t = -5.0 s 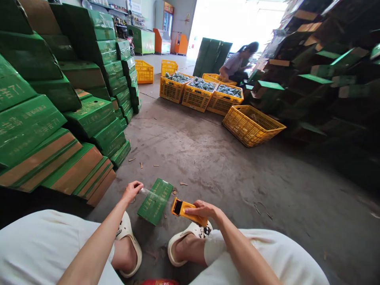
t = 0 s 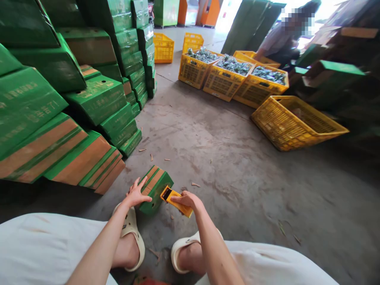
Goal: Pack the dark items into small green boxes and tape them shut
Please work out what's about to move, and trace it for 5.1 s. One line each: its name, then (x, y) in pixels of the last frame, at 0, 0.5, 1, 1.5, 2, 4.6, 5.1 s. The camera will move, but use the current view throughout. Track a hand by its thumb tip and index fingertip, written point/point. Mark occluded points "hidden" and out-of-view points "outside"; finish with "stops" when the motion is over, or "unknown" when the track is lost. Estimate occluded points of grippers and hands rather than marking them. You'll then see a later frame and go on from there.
small green cardboard box: (153, 189) (152, 188) (153, 191) (153, 188) (162, 188) (143, 153) (143, 153)
orange tape dispenser: (176, 201) (172, 197) (177, 205) (185, 196) (187, 198) stops
small green cardboard box: hidden hidden hidden hidden hidden (160, 200) (156, 213)
left hand: (149, 199)/(146, 177) (156, 186)/(143, 174) (159, 188)/(146, 174) (157, 186)/(144, 170) (159, 180)/(160, 173) (144, 183)/(156, 188) (152, 201)/(156, 196)
right hand: (170, 199)/(178, 206) (166, 193)/(172, 201) (175, 199)/(178, 202) (183, 198)/(186, 199) (166, 187)/(166, 184) (146, 195)/(161, 200) (193, 190)/(189, 193)

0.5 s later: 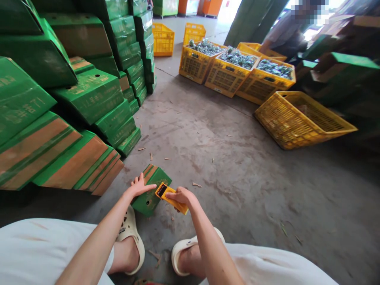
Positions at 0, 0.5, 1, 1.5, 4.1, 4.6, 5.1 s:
small green cardboard box: (151, 189) (152, 192) (153, 189) (161, 190) (141, 152) stops
orange tape dispenser: (172, 198) (177, 206) (186, 196) (188, 198) (188, 198) (188, 198) (195, 199)
small green cardboard box: hidden hidden hidden hidden (160, 205) (156, 216) (163, 222)
left hand: (155, 188)/(141, 174) (158, 189)/(145, 175) (156, 187)/(143, 171) (159, 182)/(159, 174) (142, 186)/(156, 190) (152, 204)/(156, 198) (162, 206)/(170, 202)
right hand: (166, 195)/(172, 203) (175, 201)/(179, 204) (184, 199)/(187, 200) (166, 190)/(165, 185) (143, 202)/(161, 206) (194, 191)/(189, 194) (193, 213)/(192, 210)

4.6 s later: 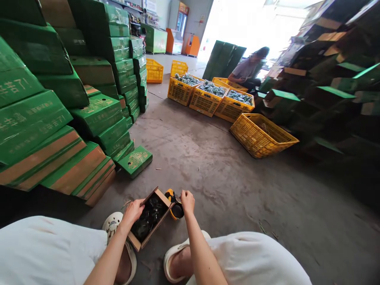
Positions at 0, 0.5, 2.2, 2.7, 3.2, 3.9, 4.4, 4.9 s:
orange tape dispenser: (174, 206) (183, 204) stops
small green cardboard box: (148, 219) (155, 222) (152, 225) (151, 221) (151, 221) (153, 220) (153, 221) (156, 232)
left hand: (145, 207)/(148, 202) (154, 207)/(161, 204) (145, 233)/(146, 228) (140, 222)/(142, 223) (140, 226)/(147, 219) (145, 222)/(150, 220) (142, 212)/(145, 211) (146, 215)/(149, 216)
right hand: (182, 193)/(178, 197) (182, 215)/(181, 213) (165, 211)/(162, 216) (156, 223)/(153, 224) (159, 224)/(155, 217) (168, 214)/(164, 209) (166, 223)/(162, 219) (156, 236)/(158, 230)

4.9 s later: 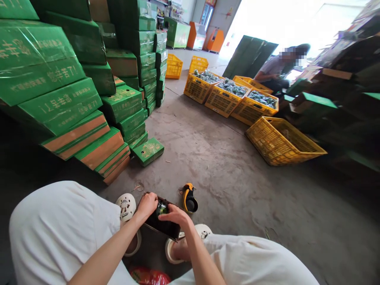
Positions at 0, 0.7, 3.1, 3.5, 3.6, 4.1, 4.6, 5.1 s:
small green cardboard box: (163, 217) (157, 219) (158, 216) (163, 197) (164, 196) (163, 196) (165, 190) (161, 192)
left hand: (155, 200)/(158, 202) (164, 212)/(165, 212) (148, 210)/(150, 197) (156, 188)/(154, 181) (157, 183)/(155, 180) (156, 185)/(155, 182) (154, 189)/(155, 179) (154, 189)/(155, 179)
right hand: (163, 220)/(165, 215) (171, 214)/(171, 215) (168, 216)/(171, 213) (177, 197)/(180, 186) (177, 197)/(179, 186) (177, 196)/(188, 184) (161, 200)/(165, 189) (161, 193)/(164, 180)

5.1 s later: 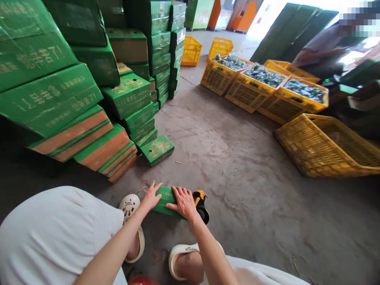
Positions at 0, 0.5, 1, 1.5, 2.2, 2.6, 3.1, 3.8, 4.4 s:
orange tape dispenser: (201, 206) (201, 206) (201, 206) (201, 206) (201, 206) (200, 207) (203, 186) (175, 200) (173, 201)
left hand: (160, 196)/(162, 184) (158, 196)/(150, 183) (158, 195)/(152, 185) (160, 201)/(160, 185) (172, 219)/(173, 194) (171, 219)/(175, 194) (172, 220)/(176, 193) (163, 198)/(168, 193) (165, 189)/(162, 191)
right hand: (167, 203)/(171, 187) (169, 197)/(173, 189) (171, 194)/(173, 188) (174, 193)/(175, 191) (197, 206)/(206, 212) (193, 207)/(200, 213) (202, 182)/(200, 191) (175, 198)/(181, 204) (173, 200)/(180, 205)

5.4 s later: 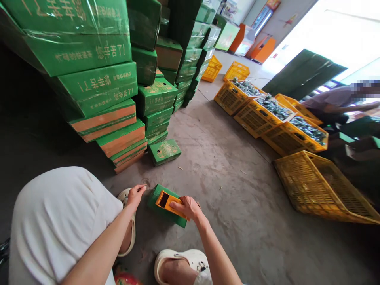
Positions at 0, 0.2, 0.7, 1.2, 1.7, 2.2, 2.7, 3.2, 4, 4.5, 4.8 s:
orange tape dispenser: (173, 205) (174, 202) (174, 202) (175, 205) (186, 212) (197, 220) (202, 219) (216, 234) (244, 249) (214, 230) (223, 228)
small green cardboard box: (167, 207) (167, 207) (168, 206) (169, 206) (171, 206) (173, 207) (172, 207) (172, 208) (171, 210) (174, 210) (176, 211)
left hand: (147, 186)/(145, 188) (147, 186)/(146, 189) (151, 189)/(148, 186) (154, 188)/(154, 182) (156, 192)/(156, 184) (156, 193)/(157, 183) (170, 225)/(177, 203) (165, 225)/(180, 207) (169, 229)/(186, 214) (167, 228)/(184, 208) (165, 220)/(174, 196)
right hand: (170, 204)/(181, 209) (170, 202)/(180, 209) (170, 202)/(180, 209) (170, 203)/(179, 209) (178, 209)/(187, 214) (187, 215)/(195, 220) (187, 215)/(194, 220) (201, 225)/(207, 230) (221, 239)/(229, 243) (195, 220)/(195, 217) (204, 216)/(208, 213)

